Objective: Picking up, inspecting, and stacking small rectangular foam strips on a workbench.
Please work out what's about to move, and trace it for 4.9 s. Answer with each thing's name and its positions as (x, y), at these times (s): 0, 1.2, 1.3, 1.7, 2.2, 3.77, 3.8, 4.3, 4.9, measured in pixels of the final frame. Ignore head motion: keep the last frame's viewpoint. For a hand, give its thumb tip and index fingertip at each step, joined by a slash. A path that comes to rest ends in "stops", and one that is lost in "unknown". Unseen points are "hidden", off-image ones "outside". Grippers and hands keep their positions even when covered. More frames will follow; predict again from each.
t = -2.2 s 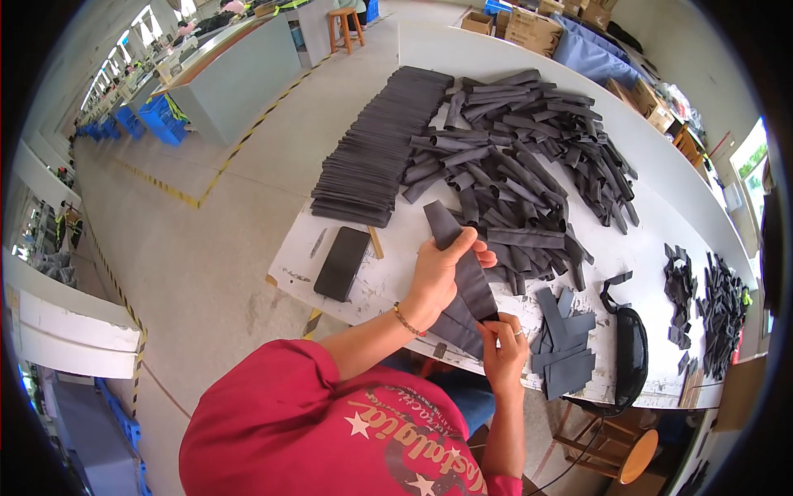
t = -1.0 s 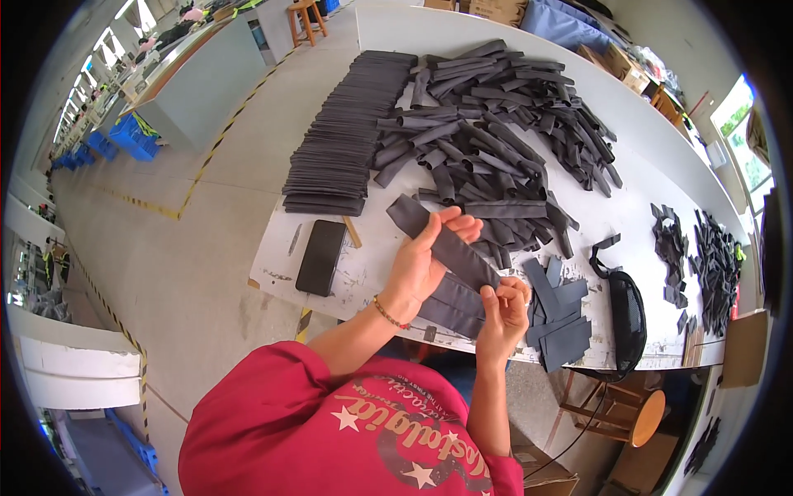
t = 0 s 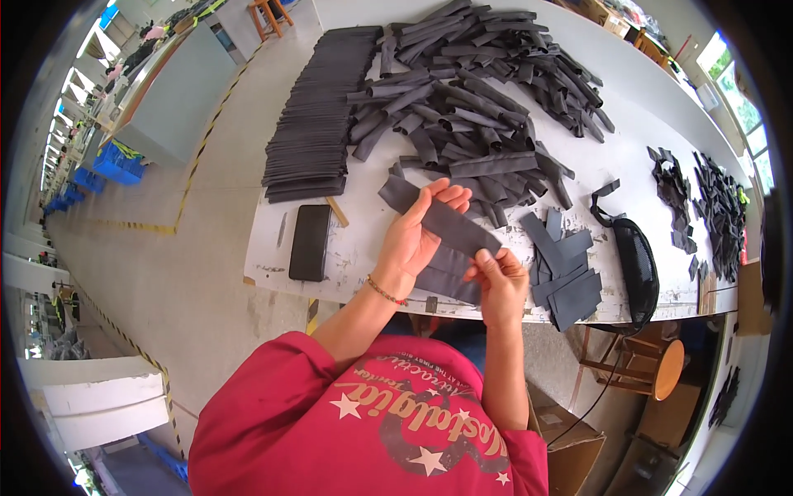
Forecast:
dark gray fabric sleeve: (441, 219) (439, 260) stops
dark gray fabric sleeve: hidden (421, 195) (421, 195) (422, 193) (392, 175) (426, 209) (425, 208) (420, 204) (412, 205)
flat black foam strip: hidden (553, 230) (548, 225) (528, 236) (497, 258) (482, 258) (483, 256) (465, 269) (459, 262)
left hand: (418, 186)/(441, 180) (418, 202)/(409, 211) (417, 204)/(408, 211) (423, 199)/(409, 204) (399, 182)/(393, 185) (433, 200)/(437, 207) (433, 200)/(436, 207) (458, 222)/(473, 229) (450, 224)/(468, 229)
right hand: (485, 253)/(488, 257) (535, 247)/(540, 237) (536, 251)/(538, 240) (535, 248)/(546, 229) (486, 272)/(504, 270) (471, 262)/(475, 241) (470, 261)/(475, 239) (456, 271)/(470, 255) (457, 274)/(464, 264)

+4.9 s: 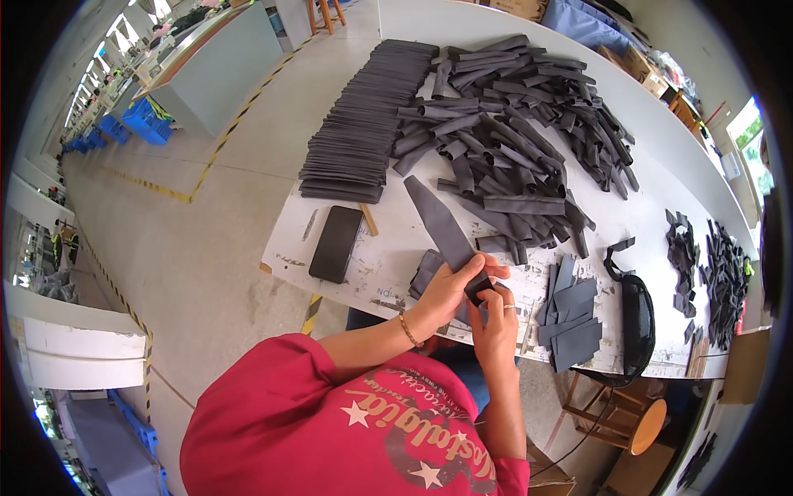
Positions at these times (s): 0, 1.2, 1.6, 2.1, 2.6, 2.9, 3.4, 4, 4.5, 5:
dark gray fabric sleeve: (445, 229) (447, 238) (450, 239) (469, 263) (473, 266) (464, 282) (465, 279) (464, 279) (472, 277) (474, 284)
left hand: (479, 254)/(494, 262) (467, 246)/(484, 251) (460, 231)/(483, 232) (436, 216)/(452, 219) (441, 223)/(452, 231) (442, 254)/(436, 249) (418, 284)/(412, 264) (423, 275)/(415, 256) (435, 275)/(428, 253) (511, 192)/(509, 191)
right hand: (475, 302)/(484, 295) (473, 296)/(482, 294) (491, 288)/(497, 291) (507, 283)/(503, 285) (507, 294)/(506, 291) (500, 301)/(505, 300) (501, 300)/(504, 302) (496, 301)/(498, 300) (502, 292)/(514, 289) (570, 283)/(580, 299)

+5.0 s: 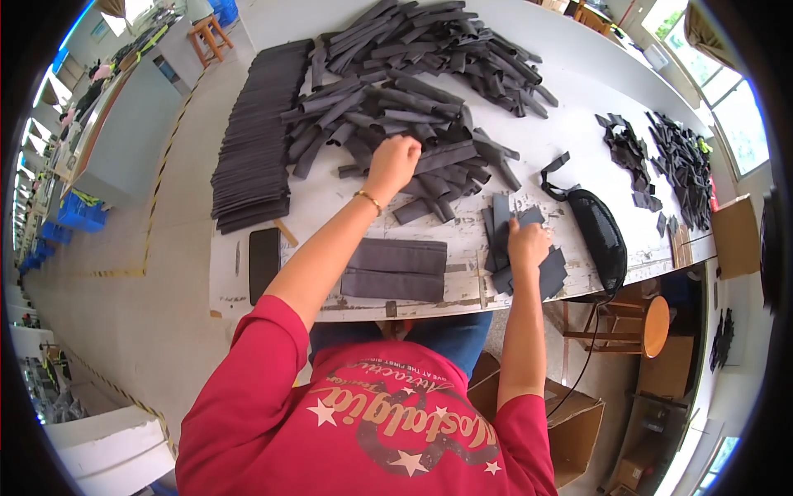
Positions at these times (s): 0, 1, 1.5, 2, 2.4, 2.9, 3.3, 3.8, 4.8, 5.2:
dark gray fabric sleeve: (440, 157) (370, 189) (371, 204) (374, 211) (364, 211) (360, 215) (345, 209) (351, 211) (337, 216) (300, 211)
flat black foam strip: (529, 226) (438, 249) (425, 258) (444, 254) (416, 258) (413, 257) (402, 259) hidden hidden hidden
left hand: (416, 152)/(415, 152) (378, 199)/(374, 195) (382, 197)/(387, 203) (387, 205)/(392, 206) (396, 216)/(412, 211) (386, 210)/(404, 211) (383, 216)/(403, 216) (372, 207)/(396, 206) (367, 219)/(395, 214) (324, 198)/(353, 182)
right hand: (514, 220)/(532, 231) (432, 264)/(444, 235) (426, 274)/(425, 253) (432, 258)/(429, 237) (412, 268)/(422, 241) (413, 270)/(419, 258) (404, 263)/(406, 254) (415, 267)/(417, 264) (388, 260)/(391, 251) (448, 250)/(449, 244)

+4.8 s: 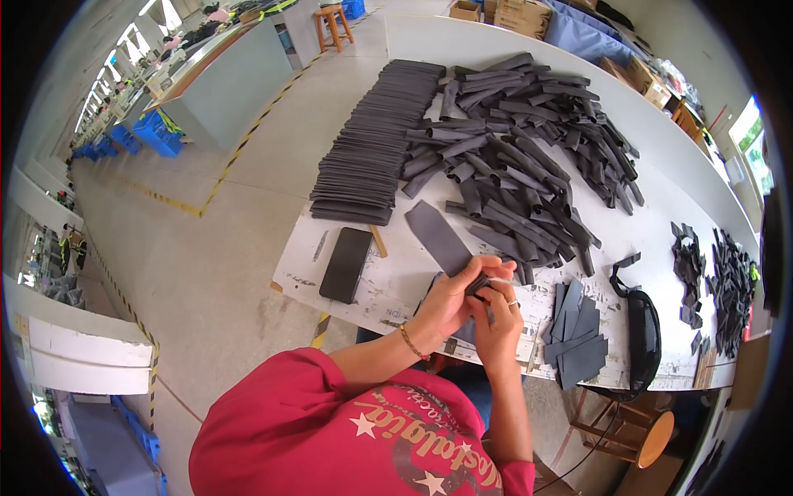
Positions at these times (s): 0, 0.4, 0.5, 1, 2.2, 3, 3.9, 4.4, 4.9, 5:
dark gray fabric sleeve: (445, 246) (423, 230) (432, 236) (454, 247) (472, 274) (474, 281) (466, 283) (478, 296) (473, 301) (473, 301)
dark gray fabric sleeve: hidden hidden hidden hidden (494, 239) (494, 239) (494, 239) (494, 239) (506, 248) (511, 247)
left hand: (472, 259)/(496, 263) (446, 227)/(475, 223) (449, 233)/(479, 230) (468, 244)/(489, 245) (454, 245)/(463, 242) (451, 251)/(460, 251) (463, 247)/(476, 246) (452, 276)/(451, 269) (500, 247)/(502, 240) (502, 244)/(502, 238)
right hand: (473, 301)/(480, 294) (526, 309)/(528, 304) (528, 297)/(529, 288) (480, 289)/(482, 291) (515, 290)/(508, 295) (516, 306)/(512, 312) (504, 305)/(501, 307) (513, 312)/(519, 305) (572, 307)/(574, 309) (567, 299)/(574, 304)

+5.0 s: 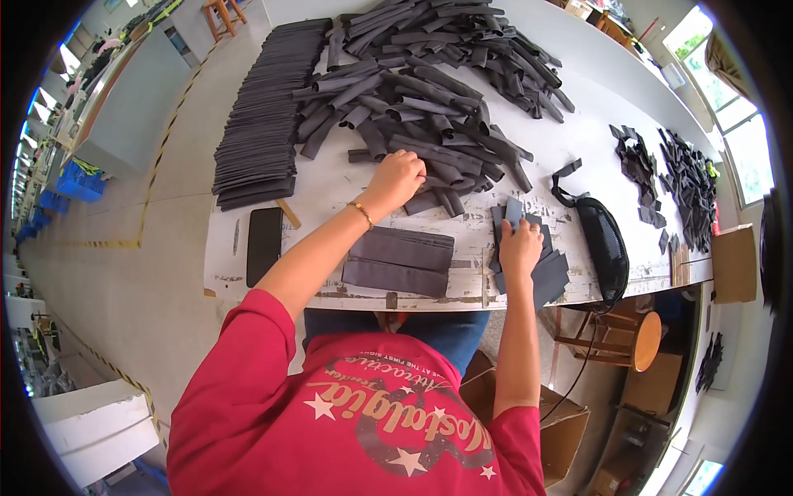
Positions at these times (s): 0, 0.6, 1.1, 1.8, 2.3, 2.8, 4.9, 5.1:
dark gray fabric sleeve: (431, 182) (377, 173) (362, 184) (374, 190) (346, 177) (353, 182) (402, 199) (389, 211)
flat black foam strip: (513, 221) (496, 213) (429, 243) (431, 236) (407, 246) hidden hidden hidden
left hand: (421, 181)/(419, 175) (378, 176)/(386, 168) (376, 178)/(381, 180) (389, 187)/(400, 191) (403, 191)/(420, 191) (406, 201)/(428, 202) (299, 172)/(320, 155) (353, 186)/(363, 171)
right hand: (510, 223)/(519, 226) (504, 216)/(507, 211) (433, 256)/(447, 241) (444, 243)/(443, 227) (415, 253)/(429, 225) (416, 250)/(421, 241) (454, 235)/(455, 240) (457, 236)/(459, 240)

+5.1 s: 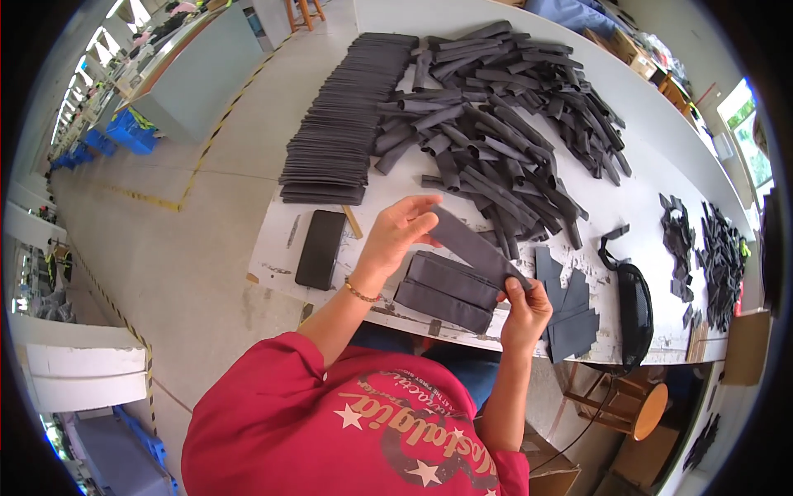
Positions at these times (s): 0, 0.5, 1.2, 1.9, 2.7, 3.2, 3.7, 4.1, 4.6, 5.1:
dark gray fabric sleeve: (476, 249) (482, 267) (469, 286) (469, 286) (469, 286) (469, 286) (469, 286) hidden hidden hidden
dark gray fabric sleeve: hidden hidden hidden (475, 184) (448, 217) (458, 219) (459, 227) (444, 219) (444, 219) (446, 232)
flat black foam strip: hidden hidden hidden (537, 262) (491, 284) (486, 283) (507, 291) (479, 292) hidden hidden
left hand: (429, 213)/(438, 200) (431, 236)/(436, 228) (469, 202)/(467, 198) (463, 194)/(458, 189) (457, 210)/(459, 215) (470, 221)/(471, 221) (475, 236)/(472, 222) (481, 240)/(495, 250) (479, 242)/(495, 247) (467, 234)/(488, 239)
right hand: (511, 279)/(511, 283) (518, 286)/(516, 288) (533, 291)/(537, 291) (538, 269)/(542, 271) (483, 299)/(501, 277) (488, 298)/(495, 278) (496, 285)/(500, 268) (470, 293)/(485, 279) (474, 285)/(481, 279) (479, 288)/(485, 285)

